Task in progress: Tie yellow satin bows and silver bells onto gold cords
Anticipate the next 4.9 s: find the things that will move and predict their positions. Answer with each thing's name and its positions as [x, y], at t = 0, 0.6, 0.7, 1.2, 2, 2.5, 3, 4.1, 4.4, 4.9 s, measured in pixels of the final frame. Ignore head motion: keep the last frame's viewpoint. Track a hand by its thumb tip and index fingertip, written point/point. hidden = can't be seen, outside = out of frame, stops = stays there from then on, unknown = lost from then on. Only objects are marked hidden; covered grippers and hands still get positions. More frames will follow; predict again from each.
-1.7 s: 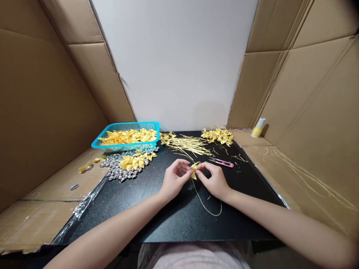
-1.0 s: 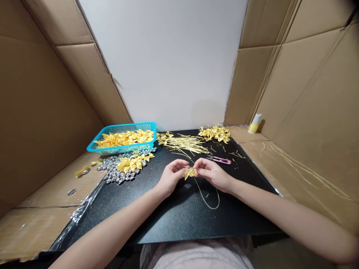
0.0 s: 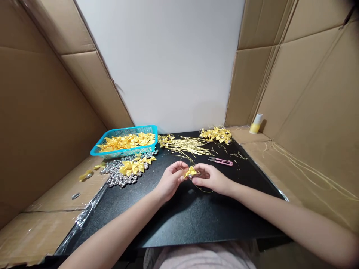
yellow satin bow with silver bell: [191, 173] [192, 174] [191, 174] [183, 164] [179, 161] [174, 158] [187, 167] [196, 181] [199, 187] [201, 191]
thin gold cord: [205, 191] [205, 192] [205, 192] [194, 159] [204, 169] [202, 173] [206, 185] [206, 178] [206, 184] [193, 181]
left hand: [189, 171]/[187, 169] [194, 173]/[190, 173] [193, 172]/[188, 172] [183, 164]/[178, 164] [179, 162]/[175, 162] [172, 160]/[173, 162] [186, 167]/[183, 168] [195, 181]/[196, 181] [200, 186]/[199, 186] [204, 190]/[200, 192]
right hand: [192, 182]/[191, 174] [195, 174]/[193, 175] [196, 173]/[195, 174] [211, 154]/[214, 161] [227, 181]/[233, 183] [229, 194]/[231, 195] [199, 172]/[199, 169] [201, 168]/[209, 176] [198, 172]/[207, 179] [197, 175]/[202, 185]

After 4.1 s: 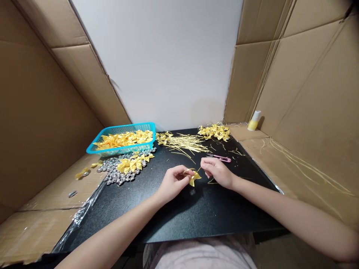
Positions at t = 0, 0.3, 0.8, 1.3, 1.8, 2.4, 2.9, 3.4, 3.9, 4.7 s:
yellow satin bow with silver bell: [194, 178] [198, 184] [199, 188] [197, 183] [198, 181] [187, 178] [205, 182] [200, 180] [195, 164] [190, 166]
thin gold cord: [204, 175] [205, 181] [192, 178] [204, 196] [201, 193] [199, 165] [200, 173] [200, 173] [204, 171] [179, 154]
left hand: [193, 178]/[194, 178] [199, 183]/[197, 183] [202, 187]/[199, 189] [197, 178]/[195, 183] [200, 181]/[197, 182] [188, 176]/[188, 179] [194, 174]/[195, 172] [198, 172]/[197, 173] [186, 148]/[184, 151] [178, 133]/[177, 137]
right hand: [199, 165]/[207, 173] [197, 169]/[205, 176] [196, 172]/[200, 182] [199, 177]/[196, 177] [199, 172]/[199, 174] [206, 157]/[206, 161] [201, 165]/[202, 169] [199, 166]/[201, 170] [194, 142]/[196, 146] [189, 140]/[190, 145]

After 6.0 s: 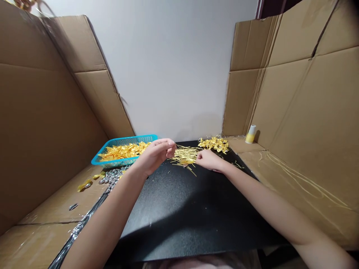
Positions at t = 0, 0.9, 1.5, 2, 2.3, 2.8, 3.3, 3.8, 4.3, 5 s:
yellow satin bow with silver bell: hidden [200, 171] [198, 180] [193, 207] [192, 182] [197, 174] hidden hidden hidden hidden
thin gold cord: [188, 162] [189, 183] [190, 181] [181, 199] [180, 179] [188, 179] [191, 177] [196, 185] [197, 189] [198, 193]
left hand: [175, 143]/[174, 150] [177, 163]/[175, 170] [180, 161]/[178, 168] [181, 169]/[173, 176] [178, 157]/[173, 166] [178, 147]/[174, 155] [179, 149]/[175, 157] [184, 157]/[184, 163] [187, 165]/[186, 168] [187, 167]/[187, 161]
right hand: [198, 163]/[200, 166] [193, 156]/[193, 159] [187, 164]/[191, 168] [186, 175]/[190, 179] [181, 169]/[185, 163] [183, 158]/[186, 161] [185, 157]/[186, 159] [194, 154]/[192, 154] [189, 163]/[190, 162] [190, 162]/[191, 163]

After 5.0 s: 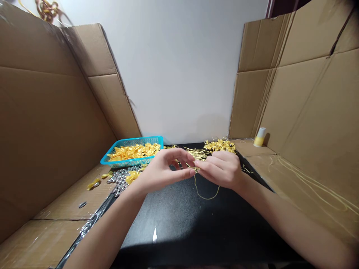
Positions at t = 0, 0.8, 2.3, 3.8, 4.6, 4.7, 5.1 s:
thin gold cord: [206, 198] [209, 195] [208, 191] [201, 176] [204, 184] stops
left hand: [195, 170]/[194, 164] [198, 154]/[201, 158] [194, 158]/[194, 157] [203, 158]/[197, 165] [200, 160]/[202, 162] [201, 160]/[201, 164] [202, 158]/[200, 166]
right hand: [198, 165]/[198, 166] [198, 163]/[198, 163] [196, 152]/[198, 155] [198, 150]/[201, 145] [198, 151]/[201, 150] [198, 151]/[200, 150] [197, 153]/[199, 152]

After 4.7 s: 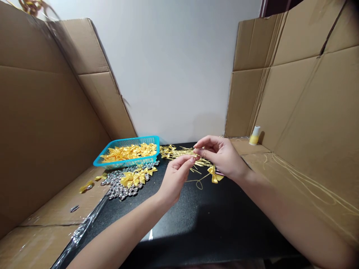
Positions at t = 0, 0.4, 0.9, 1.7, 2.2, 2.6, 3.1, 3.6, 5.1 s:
yellow satin bow with silver bell: [215, 175] [213, 176] [214, 166] [208, 191] [208, 200] [209, 203] [208, 203] [204, 202] hidden
thin gold cord: [199, 183] [199, 184] [196, 173] [179, 179] [173, 195] [186, 205] [186, 198] [169, 186] [182, 182]
left hand: [197, 159]/[197, 164] [198, 158]/[196, 166] [196, 157]/[197, 161] [144, 141]/[144, 146] [134, 171]/[133, 176] [158, 174]/[158, 180] [173, 177]/[171, 181] [199, 210]/[198, 209] unknown
right hand: [193, 151]/[196, 150] [192, 152]/[194, 151] [197, 154]/[198, 158] [202, 163]/[206, 165] [213, 178]/[216, 178] [218, 175]/[217, 171] [211, 206]/[210, 206] [208, 198]/[210, 202] [225, 162]/[225, 165]

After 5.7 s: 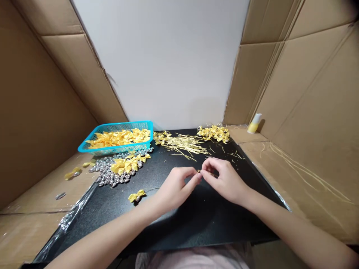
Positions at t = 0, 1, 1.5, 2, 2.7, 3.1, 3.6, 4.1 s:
thin gold cord: [168, 184] [191, 186] [190, 185] [192, 186] [190, 181] [192, 182] stops
left hand: [202, 175]/[200, 183] [192, 180]/[183, 192] [192, 180]/[186, 192] [190, 178]/[187, 189] [192, 183]/[189, 187] [192, 183]/[191, 185] [192, 186]/[192, 186] [191, 186]/[190, 187]
right hand: [203, 171]/[206, 176] [196, 188]/[201, 194] [194, 186]/[200, 195] [197, 182]/[192, 178] [197, 182]/[197, 185] [198, 180]/[200, 185] [199, 183]/[201, 189] [198, 184]/[200, 188]

